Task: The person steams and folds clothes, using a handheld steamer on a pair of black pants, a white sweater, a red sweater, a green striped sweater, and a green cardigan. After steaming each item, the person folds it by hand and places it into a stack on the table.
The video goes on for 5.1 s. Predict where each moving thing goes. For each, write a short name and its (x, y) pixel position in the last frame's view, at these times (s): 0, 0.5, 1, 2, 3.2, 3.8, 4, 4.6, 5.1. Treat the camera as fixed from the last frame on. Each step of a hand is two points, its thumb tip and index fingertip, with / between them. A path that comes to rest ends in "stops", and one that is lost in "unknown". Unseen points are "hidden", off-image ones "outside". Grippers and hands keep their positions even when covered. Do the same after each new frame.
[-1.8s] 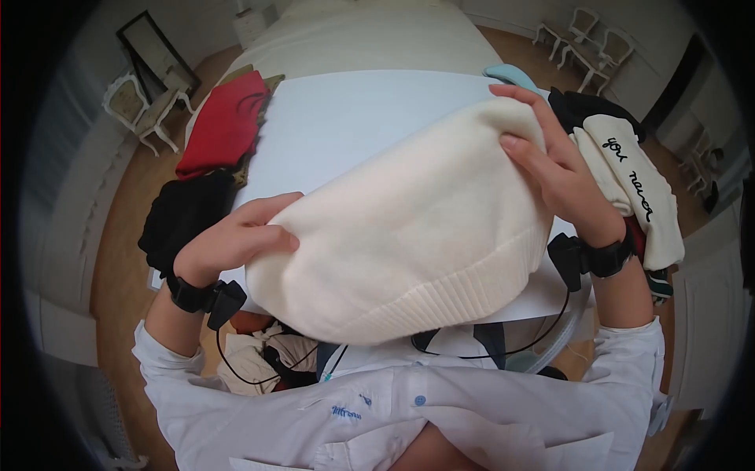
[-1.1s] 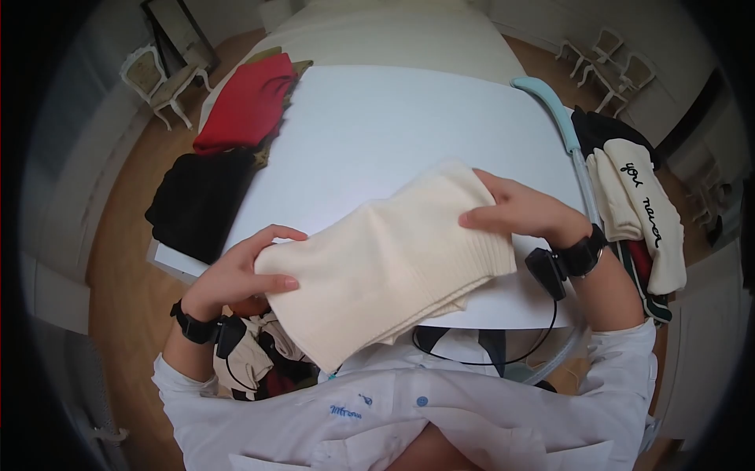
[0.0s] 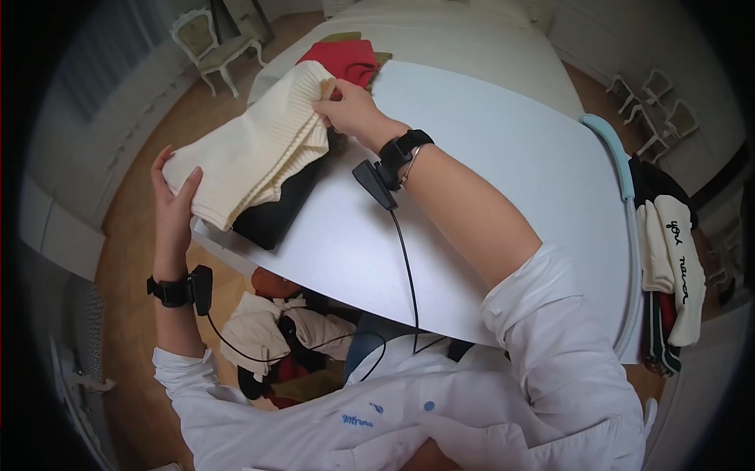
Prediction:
black pants: (657, 183) (657, 183) (657, 183) (657, 183) (671, 152) (589, 161) (568, 179) (583, 144) (588, 138)
left hand: (196, 168)/(175, 148) (201, 187)/(182, 181) (225, 173)/(210, 138) (539, 208)/(586, 138) outside (527, 97)/(540, 46) (532, 110)/(545, 64) (540, 48)/(516, 28) (522, 36)/(509, 17)
right hand: (307, 105)/(315, 99) (343, 97)/(355, 77) (513, 121)/(511, 101) (692, 206)/(697, 214) (699, 113)/(701, 108) (628, 162)/(643, 136) (603, 174)/(620, 131) (653, 142)/(655, 121) (664, 123)/(658, 107)

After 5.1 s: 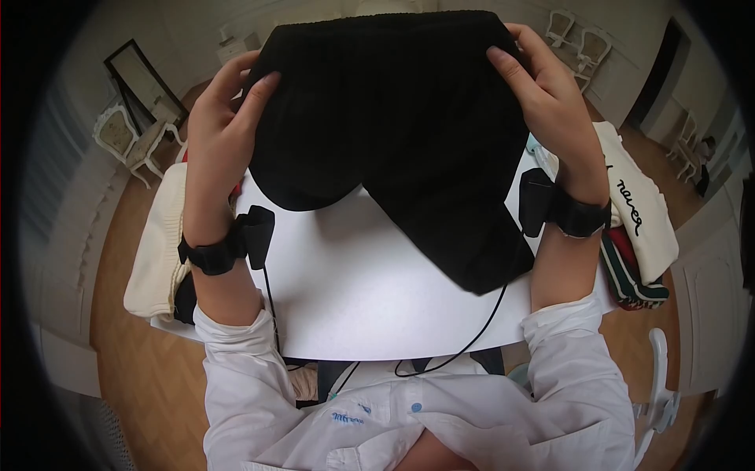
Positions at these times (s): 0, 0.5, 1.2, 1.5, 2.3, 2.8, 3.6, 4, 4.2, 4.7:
black pants: (383, 130) (393, 98) (392, 179) (392, 190) (393, 183) stops
light blue handheld steamer: (533, 145) (533, 145) (533, 145) (533, 145) (533, 145) (502, 99) (502, 101) (498, 84) (451, 69) (394, 95)
left hand: (274, 76)/(270, 60) outside unknown
right hand: (491, 54)/(483, 41) outside unknown

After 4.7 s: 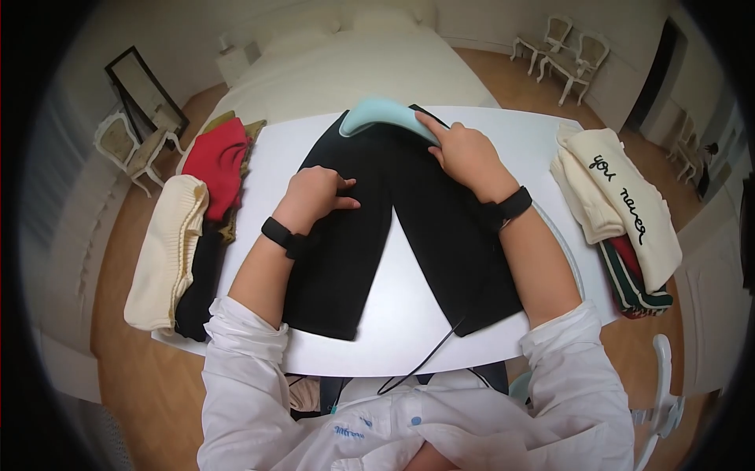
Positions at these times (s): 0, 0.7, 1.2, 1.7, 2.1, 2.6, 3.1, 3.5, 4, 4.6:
light blue handheld steamer: (392, 113) (355, 109) (368, 120) (388, 115) (367, 118) (401, 108) (392, 110) (394, 111) (390, 116) (414, 117)
right hand: (441, 148)/(429, 116) (414, 123)/(382, 99) (423, 130)/(383, 107) (443, 119)/(404, 99) (422, 132)/(386, 110) (465, 115)/(430, 87) (445, 123)/(409, 93) (448, 119)/(412, 93) (436, 123)/(406, 103) (473, 129)/(438, 102)

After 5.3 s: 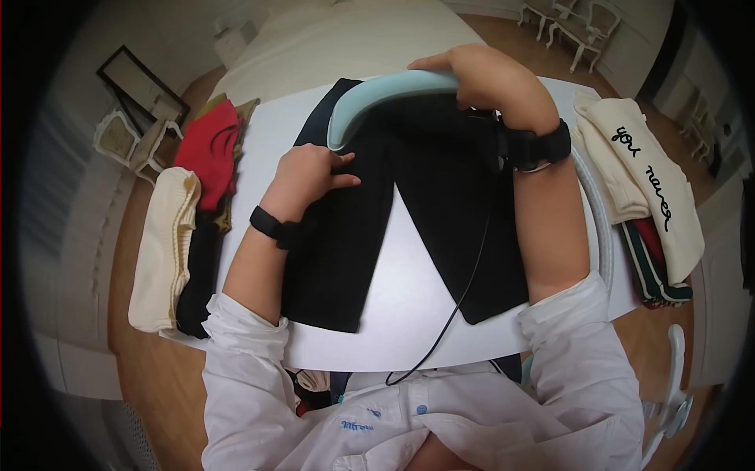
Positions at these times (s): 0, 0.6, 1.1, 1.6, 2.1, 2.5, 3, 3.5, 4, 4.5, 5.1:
light blue handheld steamer: (387, 86) (382, 87) (375, 87) (383, 87) (382, 88) (366, 89) (352, 93) (360, 92) (376, 88) (361, 90) (405, 50)
right hand: (469, 95)/(417, 64) (464, 97)/(415, 67) (459, 91)/(408, 69) (461, 89)/(414, 68) (460, 90)/(412, 69) (443, 93)/(397, 69) (418, 106)/(384, 83) (411, 109)/(388, 73) (438, 95)/(411, 71) (417, 100)/(393, 72) (462, 63)/(440, 37)

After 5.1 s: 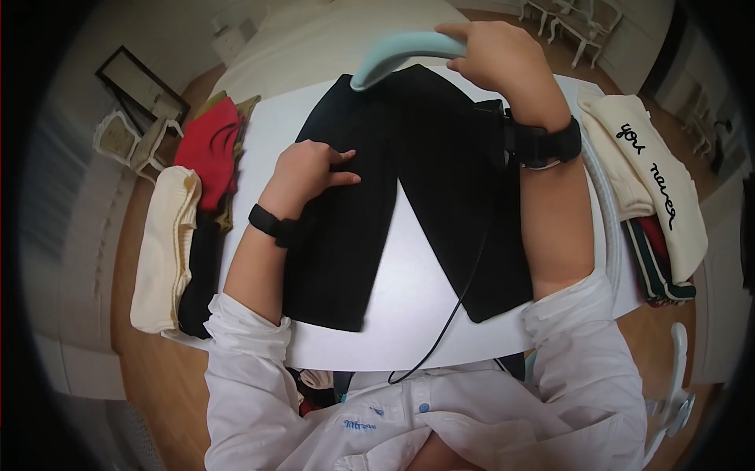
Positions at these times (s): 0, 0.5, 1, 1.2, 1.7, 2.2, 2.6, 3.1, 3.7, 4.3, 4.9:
light blue handheld steamer: (408, 45) (403, 66) (417, 65) (408, 63) (411, 69) (407, 67) (421, 63) (438, 74) (425, 69) (405, 82) (463, 119)
left hand: (356, 179)/(345, 159) (357, 179)/(346, 159) (357, 179)/(346, 159) (357, 179)/(345, 159) (357, 180)/(346, 159) (357, 179)/(346, 158) (354, 178)/(344, 158) (357, 178)/(343, 159) (356, 177)/(342, 159) (358, 175)/(330, 169) (357, 177)/(336, 167)
right hand: (466, 59)/(444, 32) (459, 72)/(435, 53) (475, 79)/(455, 54) (468, 78)/(444, 53) (473, 85)/(447, 57) (466, 85)/(443, 58) (481, 81)/(454, 44) (512, 98)/(470, 61) (487, 105)/(456, 62) (483, 118)/(440, 71) (559, 172)/(513, 114)

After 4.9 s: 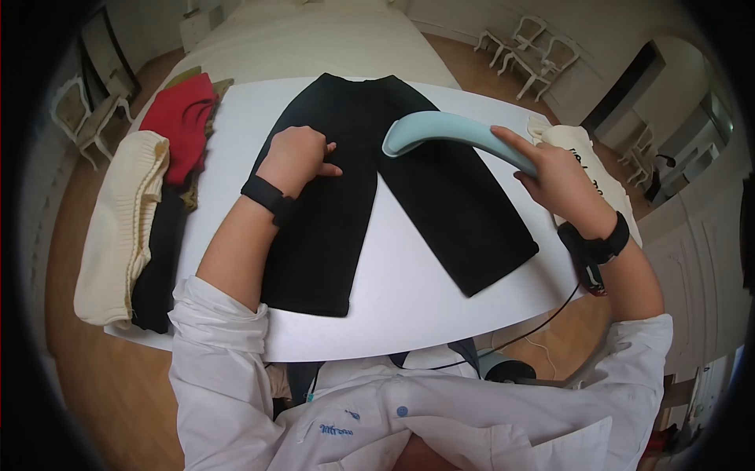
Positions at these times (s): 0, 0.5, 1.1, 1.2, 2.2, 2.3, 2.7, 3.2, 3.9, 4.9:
light blue handheld steamer: (451, 127) (453, 118) (504, 166) (491, 152) (516, 182) (500, 173) (474, 164) (530, 214) (497, 202) (496, 201)
left hand: (337, 169)/(316, 157) (336, 171)/(320, 153) (336, 171)/(312, 157) (336, 171)/(314, 157) (335, 174)/(318, 154) (335, 174)/(319, 153) (334, 176)/(326, 148) stops
right hand: (522, 178)/(495, 128) (522, 171)/(496, 123) (571, 218)/(551, 174) (558, 206)/(538, 161) (580, 234)/(566, 192) (568, 226)/(549, 182) (541, 215)/(520, 173) (592, 253)/(580, 222) (565, 253)/(549, 215) (561, 258)/(549, 218)

